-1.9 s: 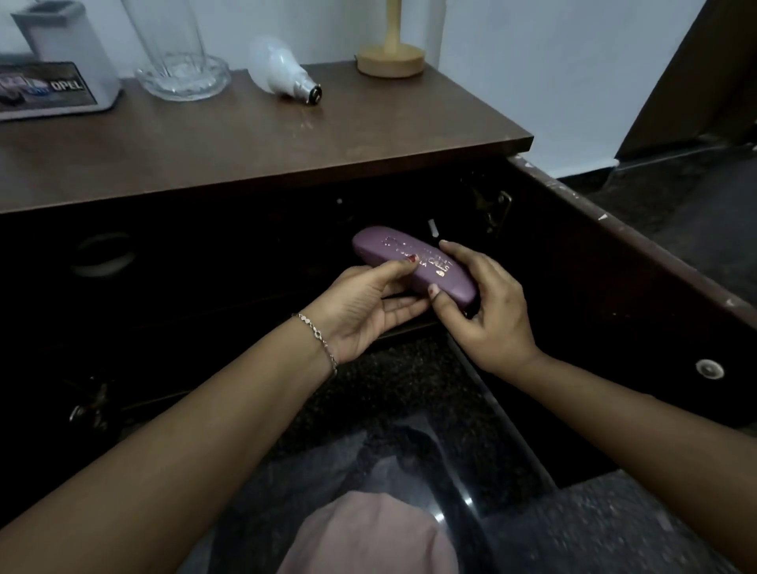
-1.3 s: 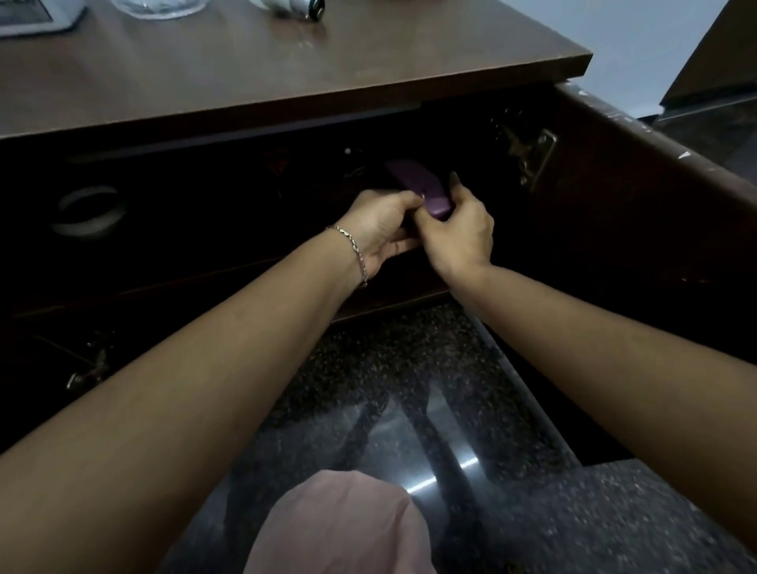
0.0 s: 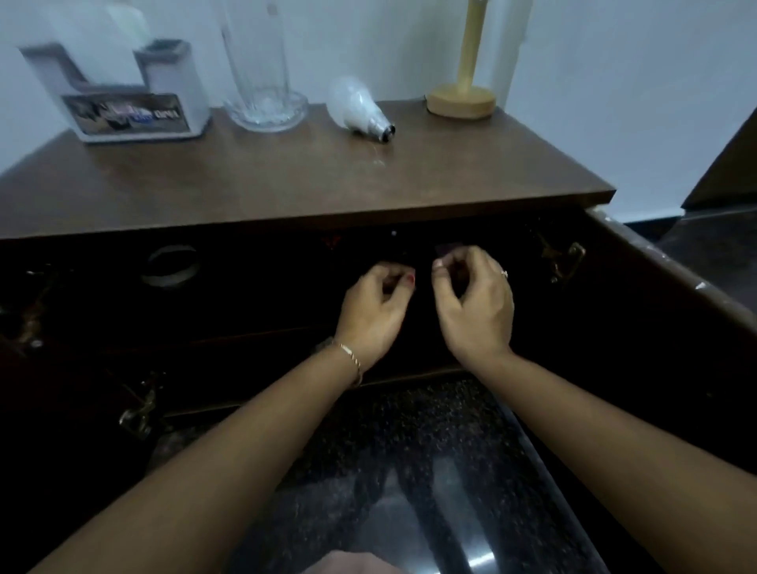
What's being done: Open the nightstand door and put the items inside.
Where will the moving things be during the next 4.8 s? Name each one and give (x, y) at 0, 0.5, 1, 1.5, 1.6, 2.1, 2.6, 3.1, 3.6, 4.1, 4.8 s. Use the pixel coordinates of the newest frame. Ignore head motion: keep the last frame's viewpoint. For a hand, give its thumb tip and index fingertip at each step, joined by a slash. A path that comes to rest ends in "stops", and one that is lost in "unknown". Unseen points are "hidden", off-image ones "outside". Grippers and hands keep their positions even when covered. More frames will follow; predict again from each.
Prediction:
white light bulb: (358, 109) (358, 109) (358, 109) (364, 107) (373, 100) (350, 85) (269, 258) (298, 372) (300, 300) (290, 276) (284, 269)
left hand: (412, 276)/(418, 273) (314, 128)/(319, 155) (308, 132)/(305, 129) (318, 127)/(314, 121) (333, 127)/(319, 119) (375, 71)/(340, 92) (265, 260)/(278, 241) (295, 388)/(288, 359) (299, 311)/(285, 290) (285, 291)/(273, 266) (276, 291)/(259, 267)
right hand: (441, 264)/(445, 268) (359, 127)/(370, 139) (362, 136)/(396, 100) (382, 113)/(392, 113) (395, 104)/(400, 107) (384, 111)/(380, 109) (326, 283)/(316, 268) (341, 367)/(342, 359) (342, 297)/(343, 291) (328, 281)/(329, 275) (325, 276)/(332, 267)

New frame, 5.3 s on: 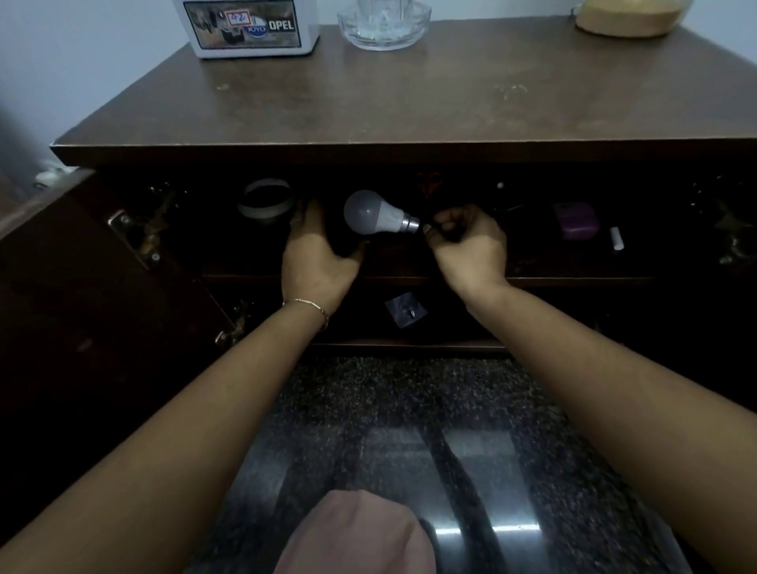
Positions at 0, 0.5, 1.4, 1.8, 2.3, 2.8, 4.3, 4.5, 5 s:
dark wooden nightstand door: (727, 331) (727, 331) (727, 331) (727, 331) outside (675, 439) (558, 284) stops
dark wooden nightstand door: (83, 331) (83, 331) (83, 331) (83, 331) (83, 331) (83, 331) (83, 331) (83, 331) (11, 438)
left hand: (367, 243)/(327, 200) (365, 245)/(324, 202) (412, 280)/(407, 242) outside outside outside (311, 193)/(329, 129) (12, 223)/(7, 145) outside
right hand: (428, 227)/(435, 219) (455, 243)/(457, 231) (501, 285)/(493, 251) outside outside outside/(724, 391) (260, 296)/(304, 232) (15, 340)/(33, 245) outside

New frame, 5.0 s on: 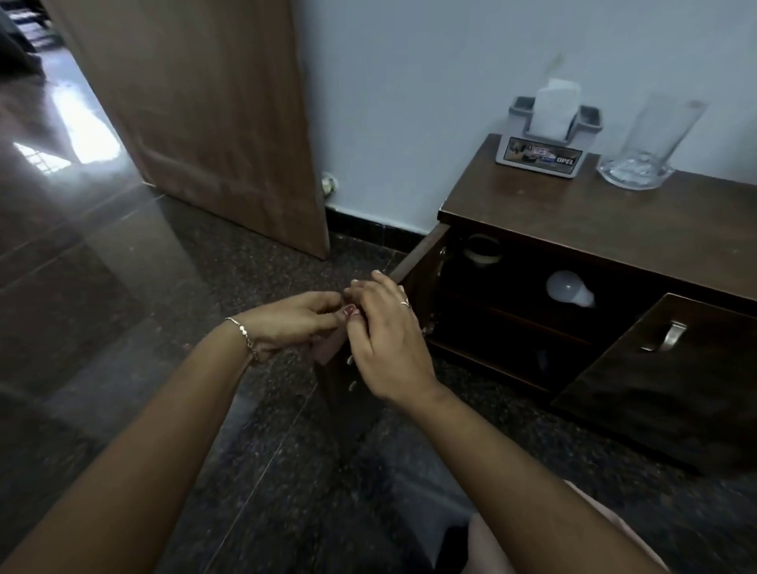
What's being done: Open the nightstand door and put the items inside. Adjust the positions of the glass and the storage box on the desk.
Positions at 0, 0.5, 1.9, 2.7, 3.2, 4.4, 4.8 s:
dark wooden nightstand door: (373, 349) (446, 378) (482, 315) (502, 329) stops
clear drinking glass: (658, 136) (658, 136) (658, 136) (658, 136) (658, 136) (699, 143) (711, 142)
round glass saucer: (634, 173) (634, 173) (634, 173) (634, 173) (634, 173) (672, 182) (683, 179)
left hand: (353, 314)/(361, 322) (447, 390)/(453, 391) (634, 339)/(555, 281) (598, 231)/(605, 224) (635, 190)/(611, 170) (640, 181)/(647, 173) (653, 193)/(647, 175)
right hand: (354, 310)/(346, 290) (445, 325)/(440, 324) (661, 305)/(695, 278) (683, 283)/(675, 251) (661, 196)/(693, 180) (659, 205)/(685, 172) (683, 200)/(692, 170)

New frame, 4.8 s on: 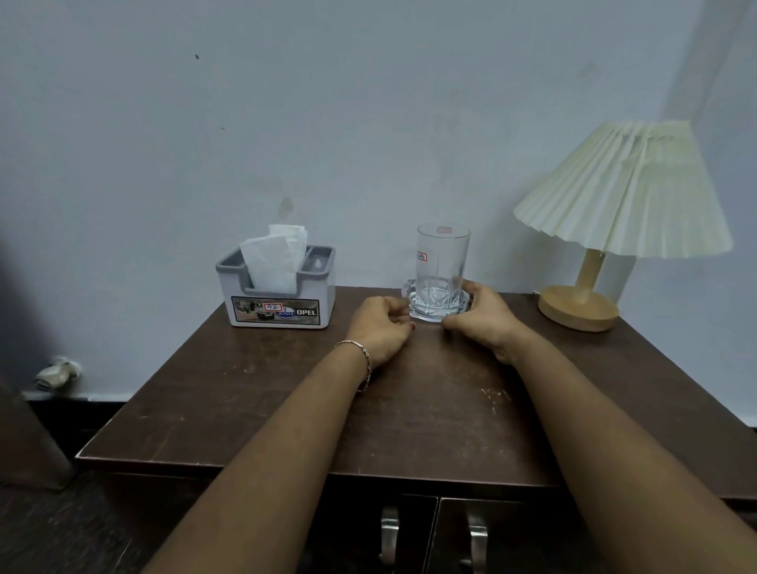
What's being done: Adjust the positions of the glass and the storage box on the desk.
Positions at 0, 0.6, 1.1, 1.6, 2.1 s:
left hand: (412, 326)/(404, 304) (419, 328)/(408, 302) (422, 333)/(406, 302) (333, 326)/(322, 308) (253, 329)/(255, 305)
right hand: (443, 326)/(443, 291) (419, 289)/(445, 285) (418, 295)/(465, 275) (366, 320)/(405, 315) (289, 342)/(320, 295)

